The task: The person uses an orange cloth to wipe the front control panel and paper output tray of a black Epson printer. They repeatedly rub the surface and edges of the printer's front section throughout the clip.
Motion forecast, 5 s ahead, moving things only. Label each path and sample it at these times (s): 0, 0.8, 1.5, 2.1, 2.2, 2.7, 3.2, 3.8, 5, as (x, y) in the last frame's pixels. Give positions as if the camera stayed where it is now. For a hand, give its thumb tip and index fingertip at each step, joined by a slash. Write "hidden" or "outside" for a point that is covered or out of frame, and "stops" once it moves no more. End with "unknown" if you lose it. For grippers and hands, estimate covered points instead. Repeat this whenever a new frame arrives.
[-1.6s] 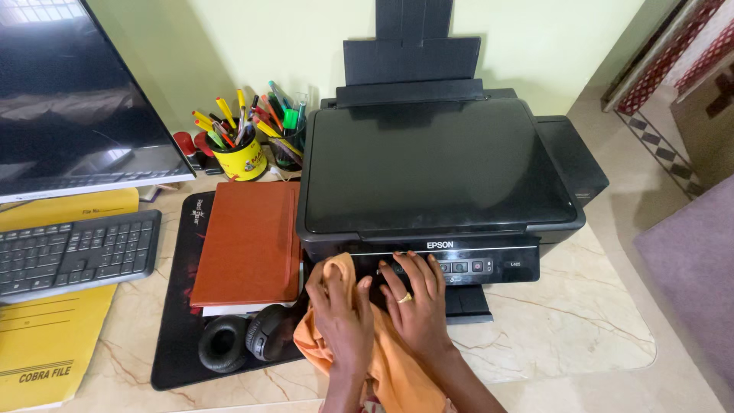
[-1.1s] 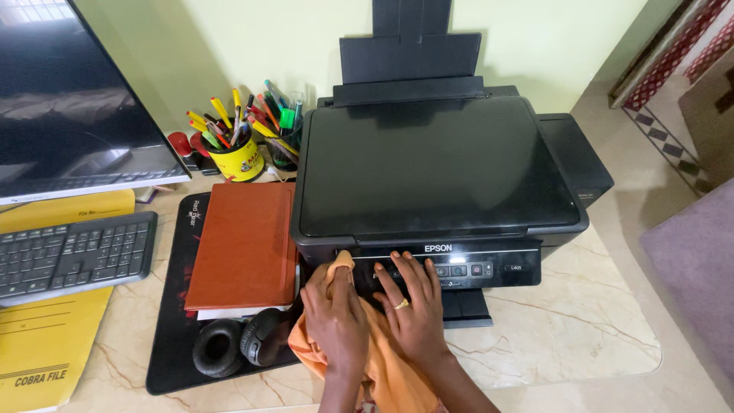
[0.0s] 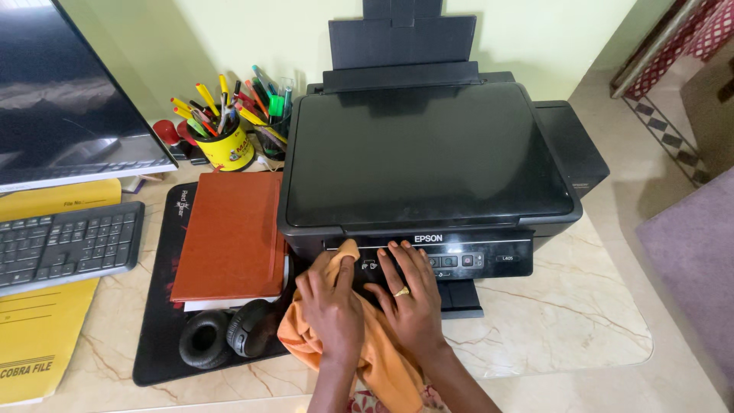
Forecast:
orange cloth: (350, 330) (353, 333) (354, 330) (356, 329) (356, 331) (357, 328) (360, 324) (361, 324) (368, 325)
left hand: (341, 282)/(346, 256) (348, 283)/(355, 261) (357, 279)/(363, 263) (356, 275)/(364, 258) (362, 276)/(369, 263) (360, 274)/(367, 255) (369, 282)/(380, 261) (376, 277)/(385, 261) (398, 276)/(408, 256)
right hand: (370, 285)/(381, 252) (396, 286)/(387, 257) (396, 287)/(388, 257) (397, 287)/(389, 258) (397, 286)/(389, 256) (408, 287)/(399, 259) (419, 285)/(402, 258) (420, 284)/(401, 258) (433, 276)/(425, 249)

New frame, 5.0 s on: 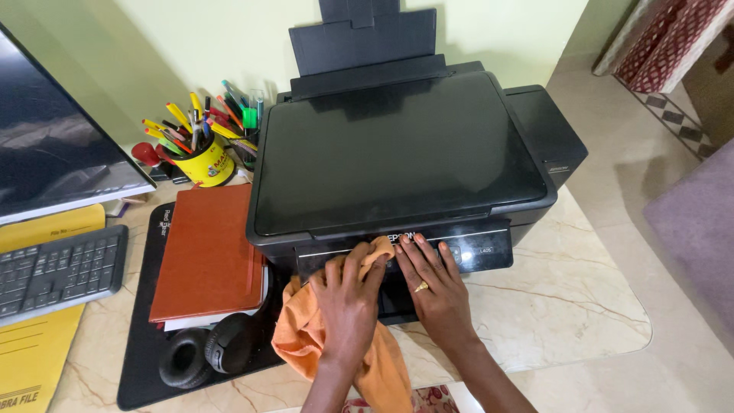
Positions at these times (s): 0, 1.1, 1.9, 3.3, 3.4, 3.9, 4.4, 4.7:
left hand: (371, 277)/(380, 256) (372, 276)/(382, 257) (375, 271)/(384, 250) (400, 280)/(406, 255) (399, 280)/(411, 254) (403, 279)/(410, 258) (405, 277)/(414, 256) (410, 275)/(418, 256)
right hand: (409, 275)/(397, 247) (434, 272)/(409, 249) (425, 272)/(406, 250) (441, 273)/(425, 249) (440, 272)/(425, 248) (445, 277)/(428, 247) stops

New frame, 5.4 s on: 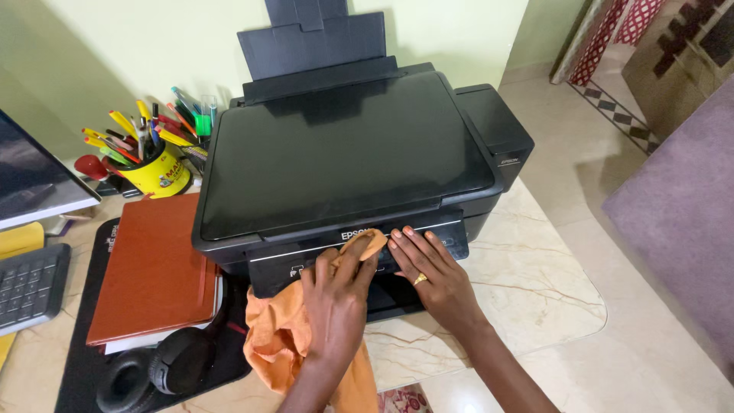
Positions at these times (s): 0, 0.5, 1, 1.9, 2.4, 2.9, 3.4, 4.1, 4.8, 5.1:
orange cloth: (310, 333) (313, 331) (311, 331) (316, 322) (322, 322) (327, 321) (326, 318) (335, 315) (346, 308) (347, 307)
left hand: (365, 274)/(374, 252) (369, 273)/(379, 248) (369, 272)/(383, 245) (377, 269)/(389, 244) (387, 268)/(400, 242) (397, 268)/(409, 244) (395, 263)/(411, 234) (401, 262)/(419, 233) (422, 258)/(438, 224) (424, 264)/(447, 229)
right hand: (399, 271)/(390, 241) (401, 270)/(397, 236) (398, 271)/(398, 235) (426, 266)/(408, 241) (441, 260)/(423, 234) (451, 254)/(430, 227) (447, 249)/(436, 229) (450, 252)/(442, 233) (453, 256)/(451, 242) (452, 255)/(463, 240)

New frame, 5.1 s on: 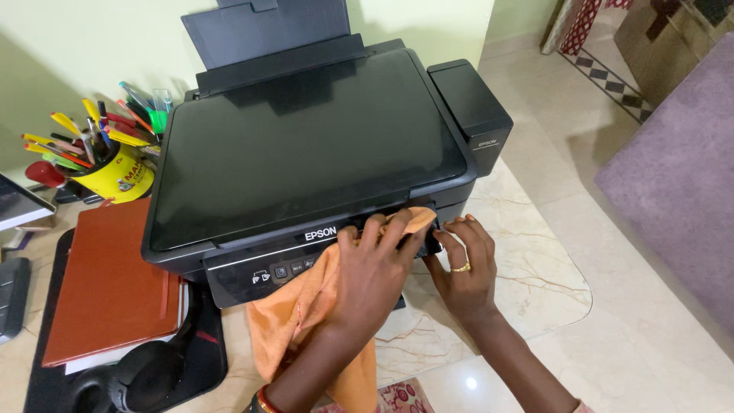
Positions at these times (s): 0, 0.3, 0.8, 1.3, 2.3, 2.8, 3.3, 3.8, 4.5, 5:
orange cloth: (318, 312) (319, 314) (315, 320) (309, 330) (315, 329) (318, 329) (318, 333) (315, 333) (302, 337) (290, 336)
left hand: (398, 260)/(420, 222) (407, 265)/(422, 236) (400, 276)/(416, 245) (393, 285)/(410, 252) (406, 287)/(424, 250) (412, 287)/(428, 254) (412, 294)/(425, 261) (408, 292)/(408, 266) (384, 301)/(381, 271) (366, 293)/(365, 268)
right hand: (429, 247)/(438, 233) (428, 247)/(450, 215) (429, 242)/(430, 211) (433, 246)/(424, 218) (427, 249)/(462, 217) (426, 248)/(464, 216) (426, 249)/(465, 214) (428, 241)/(420, 221) (422, 250)/(400, 224) (407, 260)/(384, 234)

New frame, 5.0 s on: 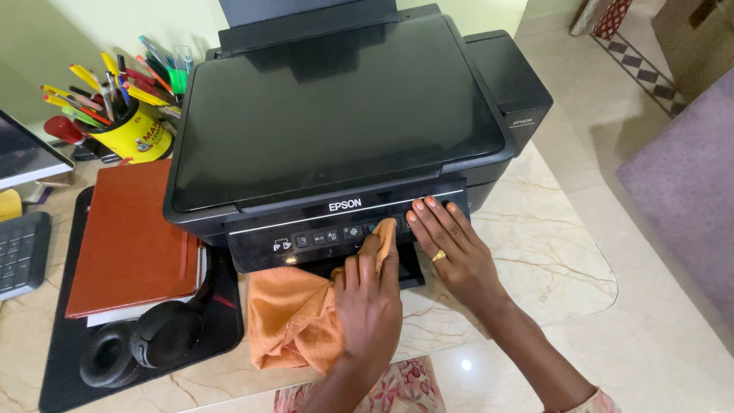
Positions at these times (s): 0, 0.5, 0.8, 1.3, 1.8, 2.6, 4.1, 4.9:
orange cloth: (309, 309) (305, 310) (302, 314) (291, 314) (289, 311) (284, 313) (263, 315) (261, 318)
left hand: (386, 271)/(387, 246) (383, 275)/(385, 247) (377, 277)/(382, 246) (366, 277)/(371, 248) (364, 279)/(371, 251) (352, 279)/(358, 251) (304, 290)/(314, 250) (294, 289)/(304, 258)
right hand: (430, 242)/(410, 213) (431, 240)/(410, 213) (424, 242)/(406, 213) (402, 246)/(400, 212) (398, 247)/(399, 212) (401, 249)/(393, 213) (383, 256)/(370, 223) (343, 255)/(346, 216)

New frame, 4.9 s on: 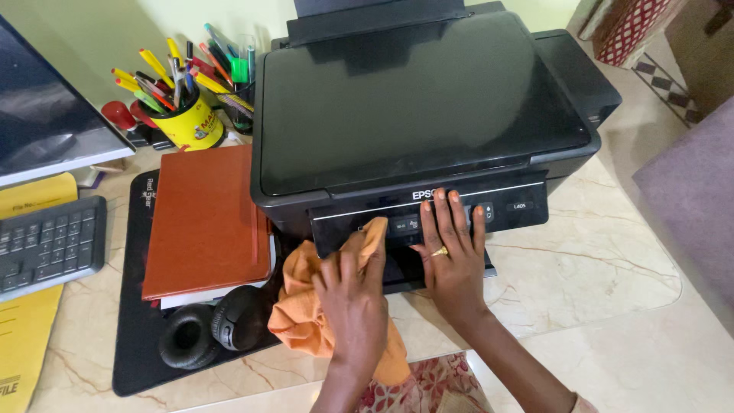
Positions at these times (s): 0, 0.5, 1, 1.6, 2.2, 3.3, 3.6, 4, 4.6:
orange cloth: (334, 301) (330, 299) (333, 297) (329, 301) (329, 303) (355, 305) (357, 306) (363, 310) (372, 306)
left hand: (366, 274)/(377, 243) (373, 274)/(378, 246) (379, 271)/(383, 243) (357, 279)/(368, 249) (335, 271)/(334, 237) (362, 267)/(350, 234) (365, 260)/(366, 239) (361, 246)/(358, 227) (397, 252)/(388, 225)
right hand: (415, 241)/(425, 202) (414, 247)/(403, 218) (394, 266)/(399, 220) (395, 262)/(398, 220) (400, 258)/(397, 222) (413, 262)/(395, 221) (415, 262)/(395, 221) (420, 258)/(396, 222) (423, 262)/(400, 221)

